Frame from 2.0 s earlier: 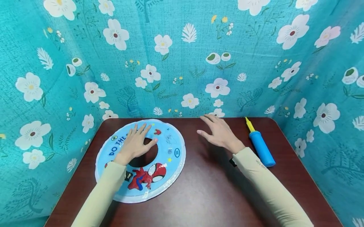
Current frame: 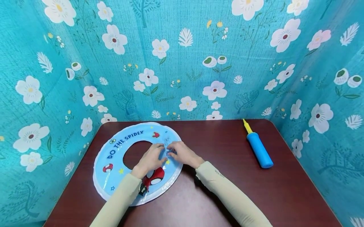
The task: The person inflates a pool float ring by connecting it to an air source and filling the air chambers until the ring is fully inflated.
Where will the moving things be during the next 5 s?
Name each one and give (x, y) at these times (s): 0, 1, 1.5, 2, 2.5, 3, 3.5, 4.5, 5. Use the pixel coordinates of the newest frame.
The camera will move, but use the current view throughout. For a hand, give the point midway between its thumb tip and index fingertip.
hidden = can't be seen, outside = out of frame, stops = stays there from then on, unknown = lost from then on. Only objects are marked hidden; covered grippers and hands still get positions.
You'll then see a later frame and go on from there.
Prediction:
right hand: (170, 152) (169, 152) (169, 152) (170, 150) (172, 147) (175, 148) (185, 145) (215, 141) (234, 138)

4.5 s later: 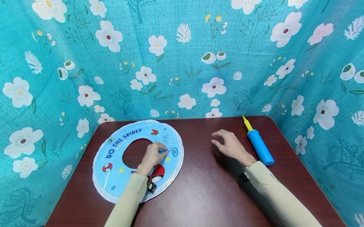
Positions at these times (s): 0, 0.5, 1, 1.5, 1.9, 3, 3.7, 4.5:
blue hand pump with yellow nozzle: (259, 143) (259, 143) (259, 143) (258, 144) (258, 143) (257, 143) (253, 137) (237, 137)
right hand: (215, 139) (234, 136) (250, 135) (257, 138) (260, 139) (259, 143) (254, 137) (238, 138)

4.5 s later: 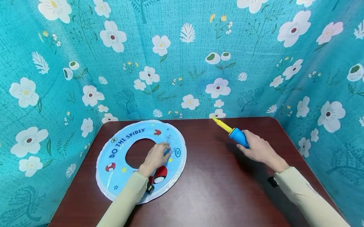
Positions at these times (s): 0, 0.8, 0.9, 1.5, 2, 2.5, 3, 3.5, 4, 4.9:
blue hand pump with yellow nozzle: (241, 139) (226, 143) (224, 143) (217, 145) (209, 145) (204, 148) (201, 150) (202, 148) (201, 142) (186, 131)
right hand: (242, 140) (225, 146) (224, 146) (216, 146) (209, 146) (204, 149) (201, 151) (202, 151) (201, 145) (187, 137)

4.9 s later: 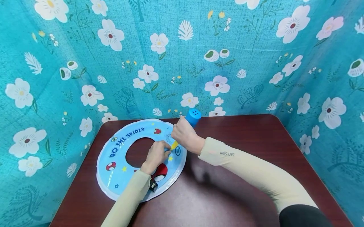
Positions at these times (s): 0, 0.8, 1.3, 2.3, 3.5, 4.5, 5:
blue hand pump with yellow nozzle: (185, 129) (187, 128) (183, 131) (203, 140) (206, 144) (226, 136) (218, 139)
left hand: (174, 150) (174, 150) (174, 150) (175, 150) (193, 149) stops
right hand: (186, 135) (186, 135) (185, 137) (210, 140) (211, 145) (241, 133) (230, 135)

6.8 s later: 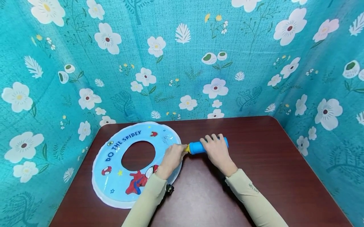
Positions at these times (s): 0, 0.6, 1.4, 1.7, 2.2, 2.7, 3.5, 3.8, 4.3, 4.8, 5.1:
blue hand pump with yellow nozzle: (202, 146) (219, 138) (213, 140) (218, 139) (202, 145) (214, 142) (207, 143) (214, 140) (203, 144) (215, 138) (210, 141)
right hand: (208, 143) (230, 134) (224, 135) (228, 135) (207, 144) (222, 141) (212, 143) (221, 140) (205, 144) (222, 138) (215, 141)

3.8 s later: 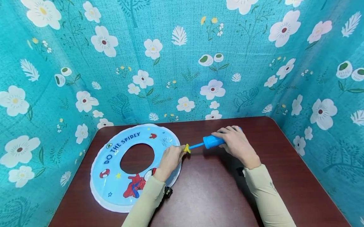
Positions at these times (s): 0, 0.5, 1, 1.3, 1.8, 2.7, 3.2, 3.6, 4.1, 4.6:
blue hand pump with yellow nozzle: (212, 141) (200, 145) (213, 140) (208, 142) (200, 145) (211, 141) (200, 144) (214, 138) (205, 141) (204, 142)
right hand: (218, 141) (203, 146) (219, 139) (213, 142) (203, 146) (218, 141) (203, 145) (222, 137) (209, 140) (208, 142)

